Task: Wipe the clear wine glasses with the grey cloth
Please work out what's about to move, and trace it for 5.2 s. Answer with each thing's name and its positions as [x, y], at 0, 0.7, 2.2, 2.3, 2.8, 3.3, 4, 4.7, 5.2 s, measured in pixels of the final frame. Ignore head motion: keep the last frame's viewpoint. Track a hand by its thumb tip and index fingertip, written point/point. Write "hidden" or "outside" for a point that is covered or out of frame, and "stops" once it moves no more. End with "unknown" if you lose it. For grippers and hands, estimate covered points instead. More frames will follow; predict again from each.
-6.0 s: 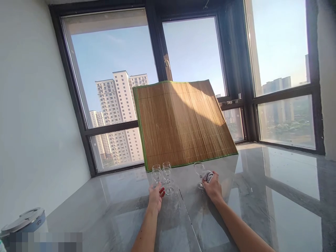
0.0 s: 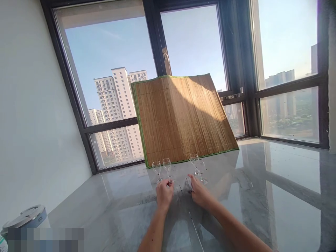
grey cloth: [190, 186] [193, 177] [181, 199] [178, 203] [178, 195] [184, 187] [184, 184] [185, 181] [190, 183]
clear wine glass: [166, 176] [182, 180] [173, 181] [173, 181] [178, 175] [186, 168] [186, 165] stops
clear wine glass: [156, 170] [156, 170] [156, 170] [156, 170] [156, 170] [157, 172] [158, 176] [175, 180] [179, 180]
left hand: [172, 184]/[174, 185] [173, 186]/[178, 184] [161, 187]/[163, 180] [158, 187]/[160, 179] [162, 191]/[164, 181] [159, 180]/[154, 175] [163, 178]/[163, 180] [169, 184]/[174, 181] [171, 185]/[177, 183]
right hand: [195, 193]/[186, 176] [196, 181]/[193, 166] [185, 202]/[176, 192] [182, 208]/[171, 195] [180, 199]/[174, 187] [187, 190]/[184, 173] [189, 189]/[183, 173] [186, 184]/[183, 170] [195, 188]/[190, 170]

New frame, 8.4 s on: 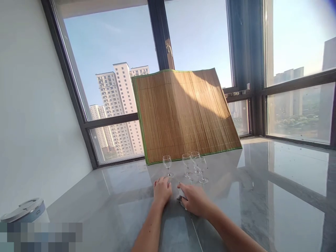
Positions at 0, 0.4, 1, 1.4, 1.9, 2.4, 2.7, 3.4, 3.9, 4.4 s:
grey cloth: [182, 201] [183, 199] [183, 193] [184, 194] [186, 190] [188, 189] [185, 187] [185, 184] [185, 180] [194, 177]
clear wine glass: [184, 176] [186, 175] [187, 171] [188, 170] stops
clear wine glass: [167, 165] [167, 165] [167, 165] [167, 165] [167, 165] [165, 168] [166, 168] [166, 173] [176, 174] [183, 181]
left hand: [170, 184]/[170, 178] [173, 185]/[172, 179] [175, 185]/[174, 180] [174, 184]/[173, 180] [175, 186]/[173, 180] [167, 180]/[167, 180] [175, 187]/[173, 180] [170, 185]/[169, 191] [173, 182]/[173, 174] [172, 185]/[178, 183]
right hand: [184, 198]/[179, 190] [186, 195]/[184, 192] [186, 191]/[185, 185] [186, 202]/[183, 181] [185, 193]/[188, 178] [184, 193]/[189, 177] [190, 194]/[186, 175] [191, 192]/[185, 173] [191, 186]/[186, 166] [201, 182]/[194, 164]

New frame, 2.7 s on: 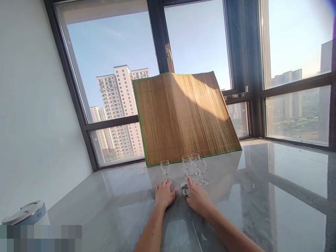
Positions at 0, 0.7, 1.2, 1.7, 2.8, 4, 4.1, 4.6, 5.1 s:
grey cloth: [185, 189] [184, 186] [185, 182] [193, 179] [222, 166] [222, 183] [225, 181] [227, 179] [227, 178]
clear wine glass: [165, 170] [166, 175] [176, 176] [182, 183] [185, 187] [195, 181] [195, 181] [195, 181] [185, 181]
left hand: [175, 189]/[173, 182] [169, 187]/[169, 193] [173, 184]/[173, 176] [172, 187]/[178, 185] [190, 193]/[189, 194] [192, 192]/[194, 192] [193, 194]/[195, 191] [200, 204]/[198, 190] [194, 197]/[192, 193]
right hand: [190, 196]/[185, 177] [191, 194]/[185, 175] [191, 188]/[186, 168] [201, 183]/[194, 166] [223, 169]/[230, 155] [222, 184]/[220, 174] [226, 185]/[222, 175] [236, 184]/[228, 167] [232, 182]/[225, 168]

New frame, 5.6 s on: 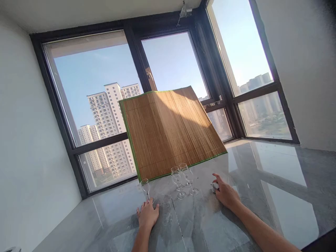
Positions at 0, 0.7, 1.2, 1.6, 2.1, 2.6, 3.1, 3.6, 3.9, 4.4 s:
grey cloth: [216, 186] [213, 187] [214, 188] [215, 187] [213, 187] [206, 196] [195, 195] [192, 197] [186, 202] [182, 208]
clear wine glass: [190, 180] [190, 180] [190, 180] [190, 180] [190, 180] [191, 180] [188, 180] [184, 183] [178, 188] [171, 192]
clear wine glass: [178, 183] [177, 182] [167, 187] [150, 193] [147, 196] [145, 198] stops
left hand: [157, 205]/[153, 199] [188, 209]/[185, 196] [183, 210]/[178, 201] [167, 210]/[160, 208] [151, 220]/[154, 209] [142, 220]/[149, 215] stops
right hand: [219, 188]/[213, 174] [213, 190]/[210, 176] [216, 190]/[211, 177] [215, 190]/[210, 178] [216, 190]/[210, 180] [209, 199]/[197, 189] [201, 199]/[189, 193] [197, 199]/[186, 196] [190, 205]/[179, 203] [187, 210]/[173, 208]

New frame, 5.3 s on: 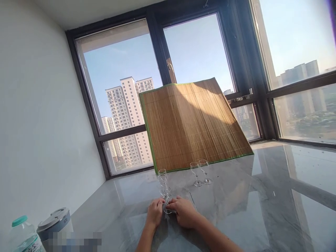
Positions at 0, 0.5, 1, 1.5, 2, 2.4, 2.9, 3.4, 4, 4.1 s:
grey cloth: [174, 209] [199, 186] [197, 186] [194, 187] [181, 193] [191, 189] [205, 183] [194, 190] [179, 199] [180, 199]
clear wine glass: [204, 170] [204, 170] [204, 170] [204, 170] [204, 170] [204, 170] [205, 170] [192, 176] [175, 186] [175, 185]
clear wine glass: [195, 172] [195, 173] [194, 171] [189, 174] [175, 177] stops
left hand: [160, 201]/[166, 204] [168, 205]/[167, 204] [169, 208]/[168, 205] stops
right hand: [178, 216]/[165, 212] [203, 194]/[195, 189] [201, 190]/[194, 184] [198, 191]/[190, 188] [185, 196]/[178, 193] [194, 192]/[189, 188] [207, 186]/[204, 184] unknown

